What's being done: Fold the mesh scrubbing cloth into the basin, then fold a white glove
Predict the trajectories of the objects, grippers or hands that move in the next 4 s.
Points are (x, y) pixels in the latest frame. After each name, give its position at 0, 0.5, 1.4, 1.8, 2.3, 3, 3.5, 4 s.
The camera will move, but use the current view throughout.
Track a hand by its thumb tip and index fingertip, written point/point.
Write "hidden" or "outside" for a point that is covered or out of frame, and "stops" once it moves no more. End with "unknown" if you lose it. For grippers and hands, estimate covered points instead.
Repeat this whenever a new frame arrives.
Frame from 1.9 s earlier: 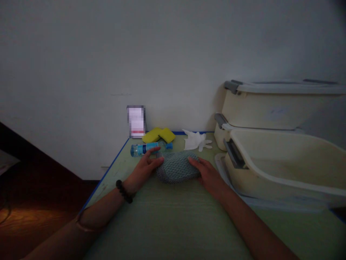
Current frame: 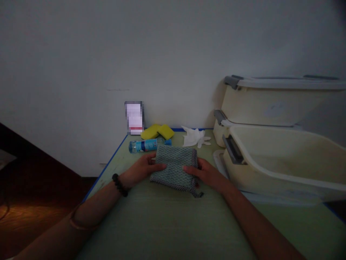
green mesh scrubbing cloth: (175, 168) (175, 165) (173, 165) (170, 163) (175, 162) (169, 156) (202, 149) (309, 119)
left hand: (166, 167)/(170, 156) (164, 163)/(169, 156) (158, 156)/(161, 154) (155, 151)/(158, 157) (167, 163)/(167, 158) (159, 149)/(157, 151) (200, 169)/(183, 158) (246, 128)/(232, 127)
right hand: (183, 167)/(181, 165) (185, 165)/(181, 164) (188, 165)/(182, 160) (189, 165)/(180, 166) (181, 167)/(181, 161) (174, 170)/(174, 157) (218, 147)/(220, 132) (314, 107)/(304, 102)

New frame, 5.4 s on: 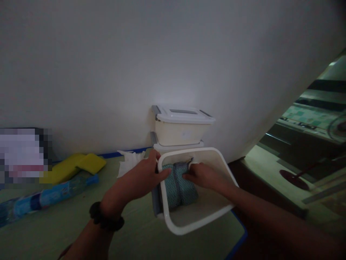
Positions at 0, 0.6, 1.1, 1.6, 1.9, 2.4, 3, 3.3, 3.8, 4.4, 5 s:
white glove: (129, 165) (129, 165) (129, 165) (129, 165) (129, 165) (107, 194) (84, 215) (82, 226) (83, 248) (88, 216) (82, 230)
right hand: (185, 177)/(189, 178) (184, 170)/(189, 176) (153, 181)/(155, 187) (106, 207)/(102, 213) (113, 193)/(119, 174) (110, 194)/(108, 200) (116, 183)/(115, 181) (111, 190)/(118, 177) (95, 207)/(100, 202) (109, 197)/(111, 194) (106, 209)/(104, 198)

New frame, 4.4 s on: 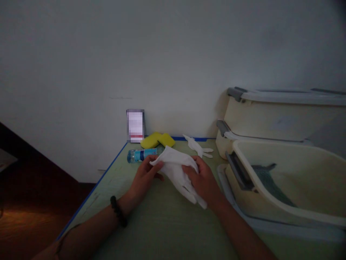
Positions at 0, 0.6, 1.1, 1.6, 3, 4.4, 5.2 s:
white glove: (177, 172) (175, 180) (177, 184) (173, 184) (180, 189) (175, 183) (176, 182)
left hand: (164, 163)/(161, 162) (165, 169)/(164, 164) (166, 173)/(166, 170) (167, 173)/(164, 173) (170, 175)/(169, 169) (161, 178)/(166, 177) (165, 172)/(164, 166)
right hand: (184, 167)/(184, 165) (182, 175)/(181, 165) (188, 168)/(186, 165) (175, 172)/(178, 165) (182, 177)/(181, 168) (185, 191)/(174, 187) (184, 192)/(172, 187)

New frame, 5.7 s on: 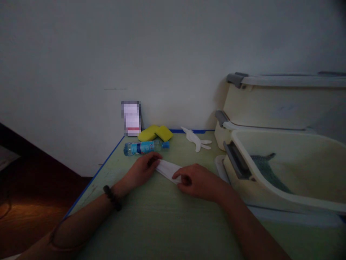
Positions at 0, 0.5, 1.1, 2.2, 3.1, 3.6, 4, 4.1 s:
white glove: (172, 172) (174, 172) (174, 175) (170, 175) (169, 177) (172, 180) (171, 167) (176, 164)
left hand: (160, 161)/(162, 159) (165, 174)/(169, 173) (164, 170)/(168, 170) (152, 164)/(158, 164) (155, 156)/(158, 159) (162, 163)/(160, 164) (154, 149)/(153, 149) (154, 150)/(155, 147)
right hand: (182, 187)/(173, 180) (183, 181)/(182, 183) (181, 182)/(183, 184) (179, 179)/(177, 179) (174, 183)/(172, 185) (175, 183)/(175, 172) (176, 166)/(178, 161) (178, 162)/(177, 158)

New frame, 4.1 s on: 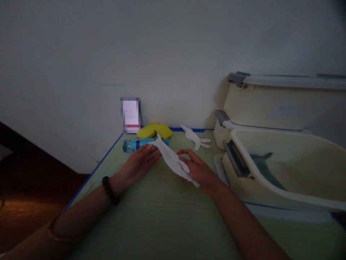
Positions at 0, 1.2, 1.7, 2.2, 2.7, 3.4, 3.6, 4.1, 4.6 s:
white glove: (175, 162) (169, 164) (170, 171) (173, 174) (174, 176) (172, 179) (172, 179) (168, 185) (170, 184)
left hand: (154, 148)/(154, 145) (157, 157)/(163, 152) (161, 167)/(167, 154) (165, 157)/(166, 157) (167, 161)/(160, 160) (166, 160)/(169, 158) (164, 157)/(168, 155) (161, 155)/(162, 154) (163, 156)/(164, 157)
right hand: (177, 160)/(176, 156) (179, 161)/(178, 158) (178, 159)/(176, 155) (181, 159)/(178, 155) (178, 159)/(177, 159) (170, 165)/(163, 158) (171, 167)/(162, 157) (168, 179)/(162, 152) (172, 163)/(171, 149)

